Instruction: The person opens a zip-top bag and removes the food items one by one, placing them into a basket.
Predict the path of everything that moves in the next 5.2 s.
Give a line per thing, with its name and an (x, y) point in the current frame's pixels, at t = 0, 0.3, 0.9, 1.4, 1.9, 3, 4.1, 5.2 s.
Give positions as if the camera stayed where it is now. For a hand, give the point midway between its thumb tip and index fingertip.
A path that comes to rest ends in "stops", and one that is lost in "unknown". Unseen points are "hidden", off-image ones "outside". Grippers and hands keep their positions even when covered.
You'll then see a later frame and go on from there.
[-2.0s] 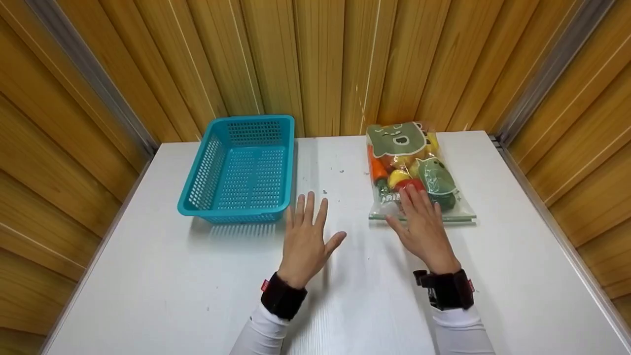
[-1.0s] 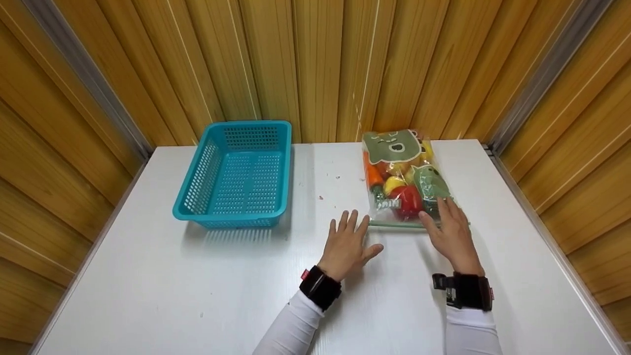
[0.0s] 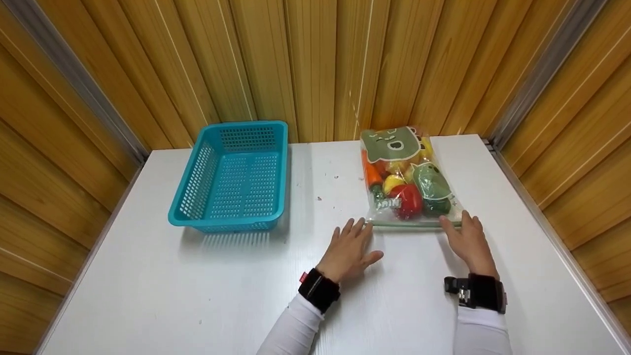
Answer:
clear zip-top bag with green cartoon print: (406, 178) (407, 179) (403, 178) (394, 178) (383, 179) (374, 191) stops
red bell pepper: (406, 200) (406, 200) (399, 198) (385, 200) (363, 198) (344, 203) (343, 204) (340, 208)
dark green avocado: (436, 205) (436, 205) (430, 204) (415, 206) (391, 204) hidden hidden hidden
left hand: (382, 241) (381, 239) (373, 231) (362, 227) (372, 229) (354, 226) (355, 229) (386, 232)
right hand: (459, 217) (460, 218) (464, 223) (436, 219) (407, 220) (376, 236) (389, 223) (383, 231)

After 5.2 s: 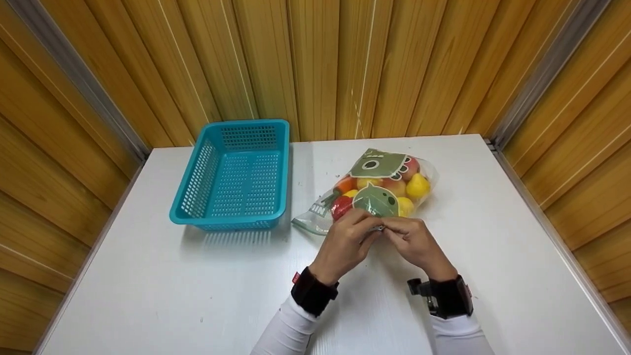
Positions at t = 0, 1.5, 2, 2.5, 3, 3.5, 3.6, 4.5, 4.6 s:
left hand: (388, 231) (383, 229) (378, 225) (374, 227) (371, 225) (367, 225) (366, 224) (356, 219) (355, 219)
right hand: (385, 230) (381, 229) (386, 226) (388, 225) (392, 223) (398, 221) (398, 221) (406, 216) (407, 215)

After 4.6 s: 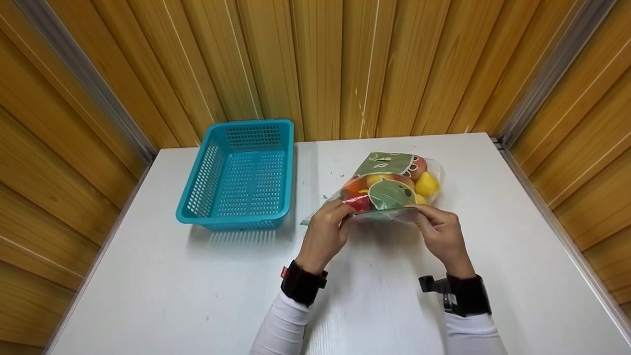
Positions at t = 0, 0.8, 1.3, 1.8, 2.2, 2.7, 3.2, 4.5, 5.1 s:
red bell pepper: (358, 204) (360, 203) (361, 203) (362, 202) (364, 202) (365, 201) (366, 202) (371, 202) (362, 208)
left hand: (361, 218) (353, 216) (349, 216) (344, 215) (340, 213) (337, 212) (334, 211) (327, 207) (332, 201)
right hand: (414, 214) (422, 208) (425, 207) (428, 206) (431, 206) (434, 206) (436, 205) (444, 204) (418, 235)

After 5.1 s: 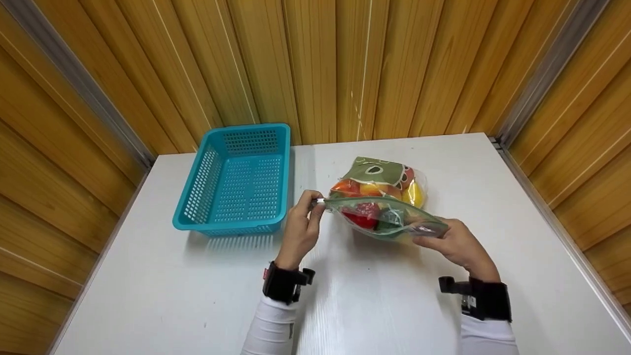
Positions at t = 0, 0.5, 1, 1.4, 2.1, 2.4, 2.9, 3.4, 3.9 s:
clear zip-top bag with green cartoon print: (380, 197) (357, 199) (356, 199) (352, 208) stops
red bell pepper: (362, 212) (339, 213) (337, 213) (338, 235) (337, 229) (330, 226) (326, 228) (330, 228) (334, 234)
dark green avocado: (391, 219) (370, 217) (367, 217) (363, 232) (361, 230) (353, 233) stops
left hand: (331, 205) (311, 197) (306, 196) (324, 215) (319, 222) (315, 205) (307, 216) (328, 224) (339, 230)
right hand: (419, 238) (402, 224) (402, 222) (395, 227) (396, 231) (386, 243) (378, 244) (385, 236) (385, 239)

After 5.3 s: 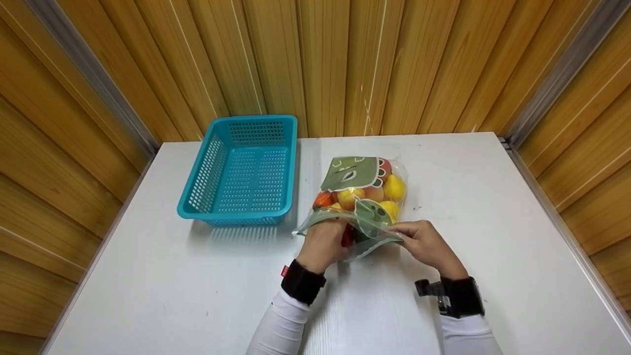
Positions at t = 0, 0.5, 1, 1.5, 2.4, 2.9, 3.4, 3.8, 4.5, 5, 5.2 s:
red bell pepper: (344, 235) (344, 235) (343, 237) (343, 238) (348, 240) (349, 232) (343, 218) (313, 189) (269, 183) (273, 191) (274, 193)
left hand: (357, 236) (356, 238) (356, 239) (356, 244) (361, 243) (361, 236) (348, 216) (318, 189) (276, 181) (280, 190) (280, 192)

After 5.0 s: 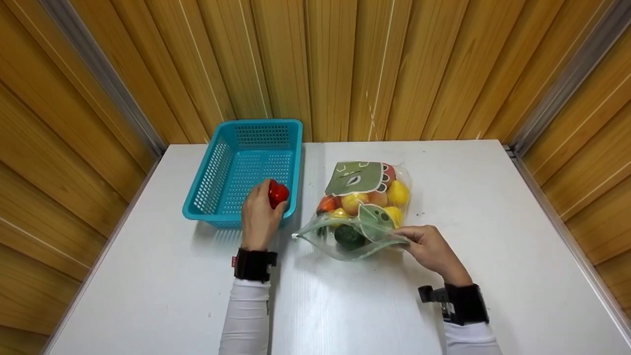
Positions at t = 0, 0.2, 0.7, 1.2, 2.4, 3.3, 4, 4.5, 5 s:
red bell pepper: (277, 194) (278, 196) (280, 204) (278, 205) (248, 202) stops
dark green avocado: (349, 237) (349, 237) (349, 237) (349, 237) (349, 237) (360, 238) (360, 240) (360, 242) (358, 248)
left hand: (284, 194) (284, 195) (283, 199) (280, 198) (357, 256) (359, 236) (357, 237) (355, 240) (355, 249)

